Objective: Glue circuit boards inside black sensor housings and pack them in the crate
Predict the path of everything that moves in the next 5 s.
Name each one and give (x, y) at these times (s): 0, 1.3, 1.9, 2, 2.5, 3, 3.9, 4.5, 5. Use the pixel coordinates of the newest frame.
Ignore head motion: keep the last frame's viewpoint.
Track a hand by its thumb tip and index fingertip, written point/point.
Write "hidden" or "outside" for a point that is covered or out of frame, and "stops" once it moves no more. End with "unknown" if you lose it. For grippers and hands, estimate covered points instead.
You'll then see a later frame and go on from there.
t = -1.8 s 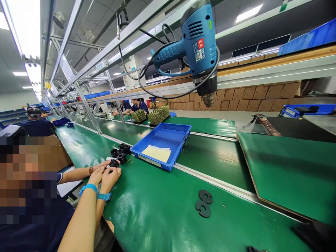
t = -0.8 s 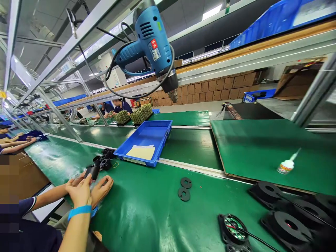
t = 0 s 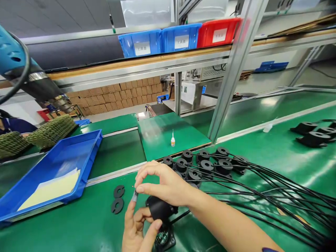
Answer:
small white label sticker: (135, 195) hidden (175, 199) (173, 201) (168, 213) (168, 216) (168, 216) (162, 221) (160, 225)
left hand: (154, 219)/(128, 197) (155, 201)/(153, 193) (152, 200)/(147, 189) (152, 201)/(146, 189) (155, 205)/(150, 193) (155, 205)/(150, 195) (156, 206)/(151, 194) (154, 208)/(146, 194) (159, 211)/(148, 193)
right hand: (133, 191)/(135, 192) (174, 190)/(177, 164) (177, 196)/(176, 201) (177, 196)/(176, 201) (174, 210)/(176, 194) (173, 216)/(176, 198) (172, 217)/(176, 198) (176, 221)/(179, 195) (166, 224)/(164, 193)

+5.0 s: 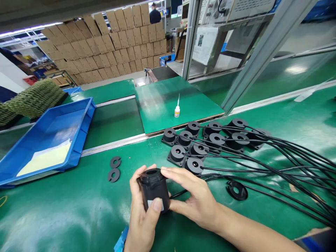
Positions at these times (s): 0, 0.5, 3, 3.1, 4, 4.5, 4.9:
white glue bottle: (177, 110) (177, 110) (177, 110) (177, 110) (210, 146) (205, 156) (210, 166)
black sensor housing with circuit board and cable: (162, 202) (162, 202) (162, 202) (162, 202) (169, 203) (167, 203) (173, 209)
left hand: (155, 192)/(143, 168) (148, 188)/(143, 170) unknown
right hand: (163, 203)/(162, 172) (161, 200)/(161, 170) (195, 122)/(196, 120) (184, 116)/(186, 111) (216, 139)/(200, 144) (208, 146)/(201, 156) (208, 161)/(207, 163)

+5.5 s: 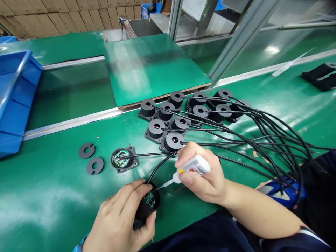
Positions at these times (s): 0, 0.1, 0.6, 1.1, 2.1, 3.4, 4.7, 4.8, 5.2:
white glue bottle: (190, 169) (188, 172) (188, 179) (188, 180) (189, 181) (191, 185) (196, 173) (194, 179) (193, 187)
right hand: (178, 174)/(180, 172) (173, 180)/(180, 177) (170, 191)/(180, 183) (172, 196)/(177, 183) (174, 197)/(178, 184) (177, 205)/(181, 187) (185, 181)/(184, 176) (178, 190)/(181, 180) (175, 201)/(177, 185)

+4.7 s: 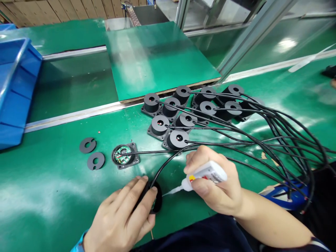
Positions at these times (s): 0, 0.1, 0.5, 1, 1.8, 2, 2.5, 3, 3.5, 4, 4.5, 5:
white glue bottle: (204, 176) (201, 182) (201, 190) (208, 192) (207, 128) (190, 90) (156, 73) (146, 80) stops
black sensor housing with circuit board and cable: (152, 198) (152, 199) (152, 199) (152, 198) (151, 198) (154, 189) (155, 184) (154, 185) (156, 185) (157, 183) (157, 181) (159, 183)
black slotted cover disc: (96, 161) (96, 161) (96, 161) (96, 161) (96, 161) (96, 161) (96, 161) (96, 161) (96, 161) (94, 163) (108, 185) (164, 173)
left hand: (151, 205)/(154, 190) (152, 207)/(154, 190) (152, 207)/(155, 190) (150, 204)/(154, 188) (151, 201)/(151, 177) (159, 194)/(157, 171) (155, 196)/(151, 186) (156, 195)/(153, 193) (118, 190)/(114, 182) (96, 175)/(96, 164) (110, 205)/(108, 194) (169, 201)/(161, 169)
right hand: (192, 185)/(190, 179) (184, 194)/(186, 183) (180, 206)/(181, 188) (194, 212)/(186, 189) (227, 127)/(208, 120) (188, 84)/(183, 76) (154, 75)/(157, 59) (170, 169)/(176, 168) (173, 174)/(178, 172) (175, 176)/(181, 174) stops

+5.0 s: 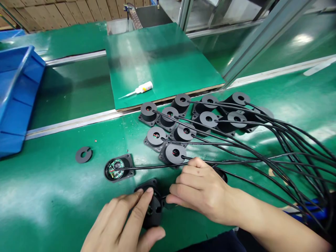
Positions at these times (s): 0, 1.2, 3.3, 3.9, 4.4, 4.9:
black sensor housing with circuit board and cable: (151, 204) (151, 200) (144, 206) (143, 207) (150, 207) (166, 215)
black slotted cover disc: (151, 206) (151, 198) hidden hidden (149, 207) (157, 191)
left hand: (160, 225)/(154, 189) (152, 212)/(149, 188) unknown
right hand: (169, 195)/(176, 193) (171, 220)/(183, 214) (149, 215)/(144, 184) (148, 217)/(143, 184) (153, 222)/(144, 181) (165, 238)/(162, 192)

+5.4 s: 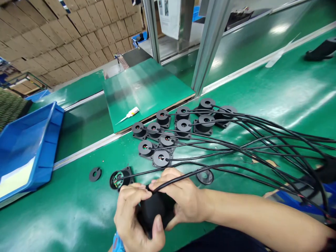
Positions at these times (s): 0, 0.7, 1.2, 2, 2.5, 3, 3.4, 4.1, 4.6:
black sensor housing with circuit board and cable: (156, 211) (154, 219) (153, 220) (150, 214) (150, 214) (154, 204) (160, 205) (162, 211) (120, 172)
black slotted cover disc: (150, 190) (150, 198) (149, 197) (149, 192) (149, 194) (153, 185) (159, 186) (161, 193) (117, 168)
left hand: (155, 210)/(150, 196) (156, 222)/(134, 217) (171, 233)/(125, 214) (176, 250)/(121, 194) (179, 247)/(105, 202) (143, 193)/(150, 175) (150, 192)/(153, 174) (153, 203)/(151, 178) (125, 178)/(113, 154)
right hand: (155, 233)/(152, 191) outside/(147, 195) outside/(149, 194) (155, 220)/(144, 184) (156, 220)/(143, 185) outside/(152, 191) (167, 236)/(164, 191) (170, 244)/(169, 200) (177, 196)/(157, 159)

